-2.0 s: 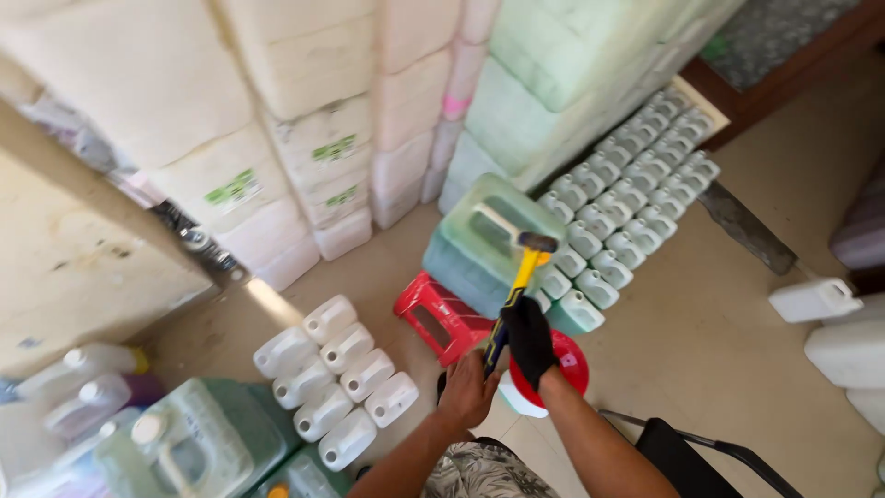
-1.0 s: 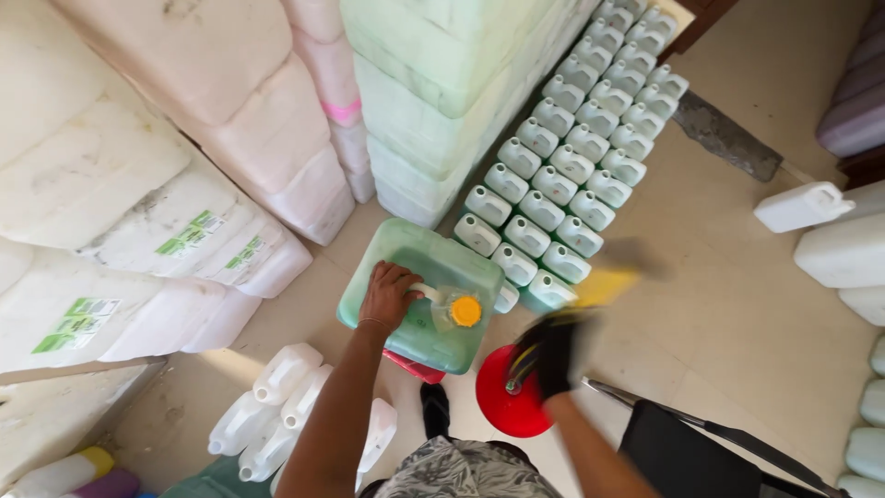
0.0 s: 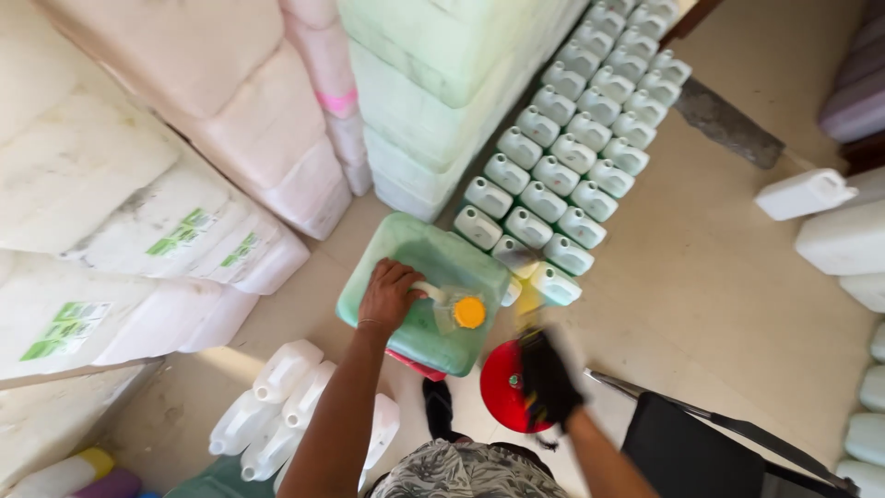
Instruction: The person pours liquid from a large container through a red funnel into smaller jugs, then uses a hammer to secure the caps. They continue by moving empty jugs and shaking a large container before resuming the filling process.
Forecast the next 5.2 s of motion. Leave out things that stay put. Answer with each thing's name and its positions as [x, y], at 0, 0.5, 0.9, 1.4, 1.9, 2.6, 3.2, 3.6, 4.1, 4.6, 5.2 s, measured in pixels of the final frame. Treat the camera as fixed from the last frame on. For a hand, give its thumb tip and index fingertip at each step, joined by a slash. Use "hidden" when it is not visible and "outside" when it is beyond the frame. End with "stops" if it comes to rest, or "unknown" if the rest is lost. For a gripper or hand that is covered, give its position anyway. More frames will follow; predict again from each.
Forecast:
yellow-handled hammer: [528, 307] [615, 291] [561, 294] [556, 307] [522, 310] [534, 313] [536, 305] [548, 309] [544, 313] [532, 312] [527, 309]
orange screw cap with plastic liner: [469, 311] [469, 311] [469, 311] [469, 311] [471, 303] [471, 291] [467, 290] [473, 300] [467, 286] [467, 290] [470, 293]
left hand: [424, 295]/[420, 278] [421, 295]/[418, 279] [422, 296]/[418, 279] [421, 300]/[418, 282] [467, 320]/[459, 289] [468, 303]/[452, 284] [468, 285]/[437, 293] [460, 317]/[460, 287] [470, 276]/[440, 286] [471, 291]/[446, 296] [471, 303]/[454, 281]
right hand: [516, 341]/[512, 346] [579, 338]/[566, 339] [540, 346]/[540, 338] [537, 352]/[543, 346] [516, 343]/[519, 346] [528, 349]/[531, 352] [532, 342]/[535, 342] [543, 345]/[544, 345] [536, 346]/[539, 349] [528, 348]/[530, 344] [524, 346]/[527, 344]

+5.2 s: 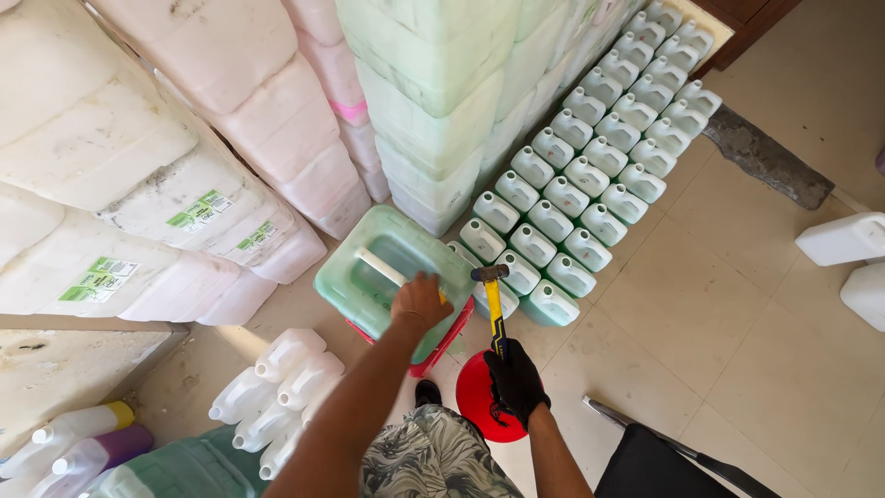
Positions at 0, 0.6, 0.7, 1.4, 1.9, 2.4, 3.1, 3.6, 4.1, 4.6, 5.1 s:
yellow-handled hammer: [496, 320] [496, 320] [498, 317] [501, 319] [504, 327] [507, 325] [474, 329] [436, 324] [260, 463] outside outside
orange screw cap with plastic liner: [440, 296] [439, 306] [438, 297] [431, 296] hidden hidden hidden [387, 302] [226, 476] outside hidden
left hand: [446, 307]/[434, 285] [437, 312]/[438, 290] [449, 303]/[425, 296] [431, 309]/[426, 282] [450, 296]/[444, 286] [434, 286]/[434, 279] [442, 289]/[446, 290] [357, 278]/[375, 279] [196, 468]/[201, 454] outside outside
right hand: [487, 355]/[492, 354] [486, 353]/[491, 351] [487, 353]/[491, 351] [489, 354]/[492, 350] [492, 361]/[496, 359] [495, 360]/[500, 357] [466, 371]/[472, 367] [439, 373]/[446, 366] [298, 495]/[301, 482] outside outside

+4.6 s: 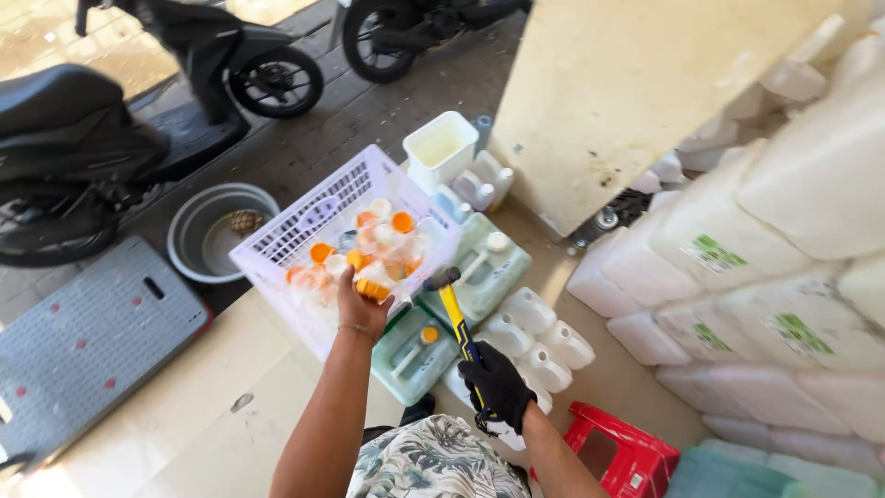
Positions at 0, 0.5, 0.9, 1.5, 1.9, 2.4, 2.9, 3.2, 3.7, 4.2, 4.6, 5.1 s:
yellow-handled hammer: [459, 325] [494, 292] [491, 267] [499, 280] stops
large jerrycan of green liquid: [754, 477] [754, 477] [754, 477] [754, 477] [754, 477] [754, 477] [754, 477] [754, 477] [754, 477] [754, 477] [754, 477] outside
left hand: [349, 270]/[364, 262] [427, 347]/[428, 337] [450, 347]/[449, 343] [424, 373]/[421, 370] [434, 439]/[424, 425] outside outside outside outside outside outside outside
right hand: [460, 366]/[465, 368] [476, 320]/[491, 305] [472, 294]/[494, 278] [533, 408]/[543, 399] outside outside outside outside outside outside outside outside

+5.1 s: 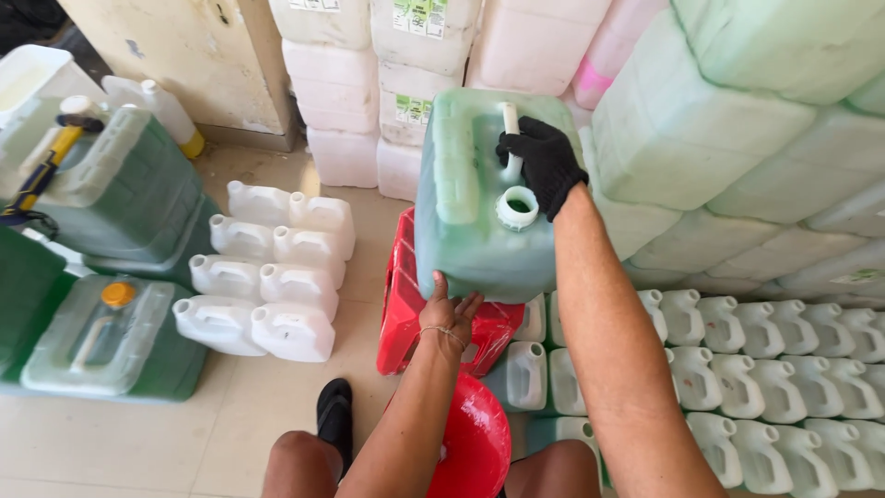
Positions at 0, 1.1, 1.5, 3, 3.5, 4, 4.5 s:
large jerrycan of green liquid: [498, 194] [497, 192] [503, 232] [490, 306] [483, 303] [490, 293] [494, 288]
left hand: [437, 270]/[448, 289] [415, 282]/[432, 283] [415, 327]/[403, 318] [410, 443]/[409, 401] stops
right hand: [507, 139]/[505, 138] [498, 173]/[521, 132] [503, 241]/[527, 197] [500, 372]/[484, 370] [489, 379]/[471, 391] [497, 376]/[484, 389] [505, 374]/[492, 382]

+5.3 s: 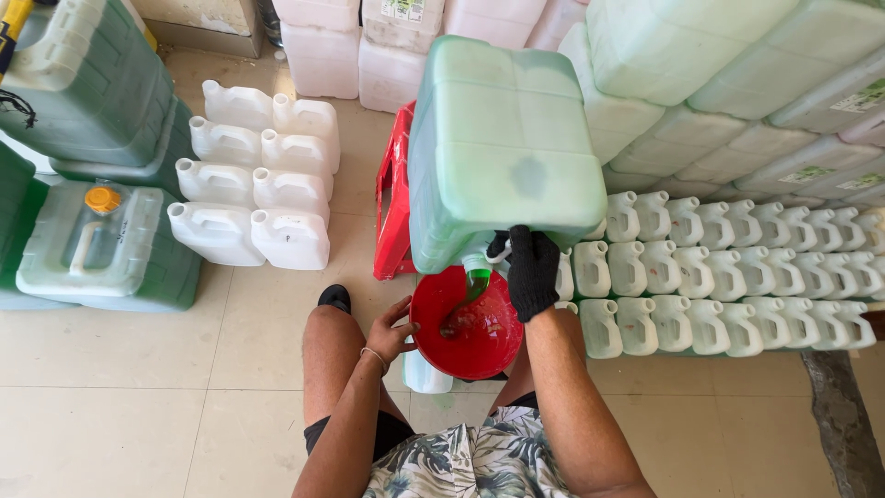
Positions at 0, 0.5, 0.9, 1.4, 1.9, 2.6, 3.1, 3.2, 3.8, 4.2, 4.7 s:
large jerrycan of green liquid: [503, 155] [502, 151] [507, 142] [501, 140] stops
red plastic funnel: [466, 322] [467, 316] [463, 309] stops
right hand: [514, 229]/[499, 243] [512, 226]/[497, 244] [513, 217]/[498, 232] [507, 210]/[492, 223] [504, 212]/[491, 227] [499, 209]/[482, 222] [499, 211]/[484, 228] [497, 214]/[486, 231] [515, 208]/[499, 220] [509, 208]/[490, 221] [508, 208]/[491, 224]

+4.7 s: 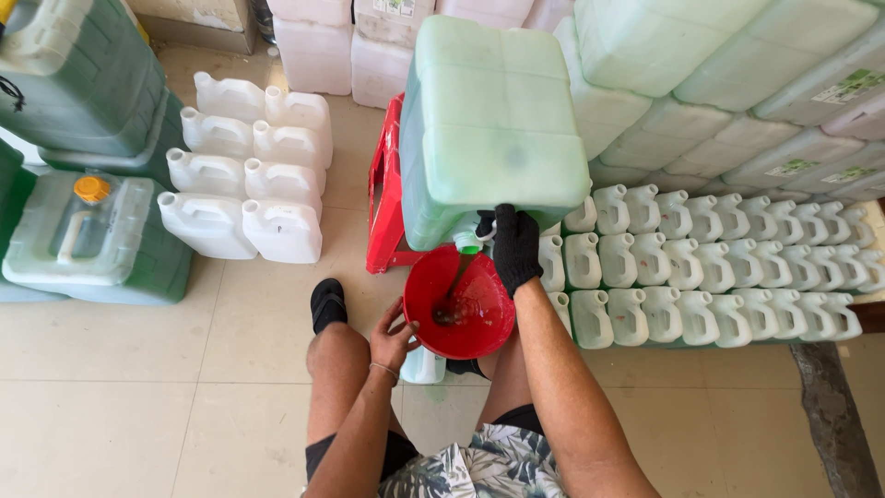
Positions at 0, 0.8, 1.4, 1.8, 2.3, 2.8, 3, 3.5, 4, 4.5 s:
large jerrycan of green liquid: [491, 131] [484, 125] [499, 135] [499, 134] [502, 143] [504, 141] [504, 149] [501, 133] stops
right hand: [502, 204]/[485, 220] [505, 155]/[482, 182] [533, 88]/[515, 131] [523, 103]/[505, 145] [527, 140]/[506, 179] [529, 123]/[509, 163] [528, 147]/[507, 186] [526, 91]/[510, 134] [522, 100]/[513, 133] [525, 69]/[519, 103]

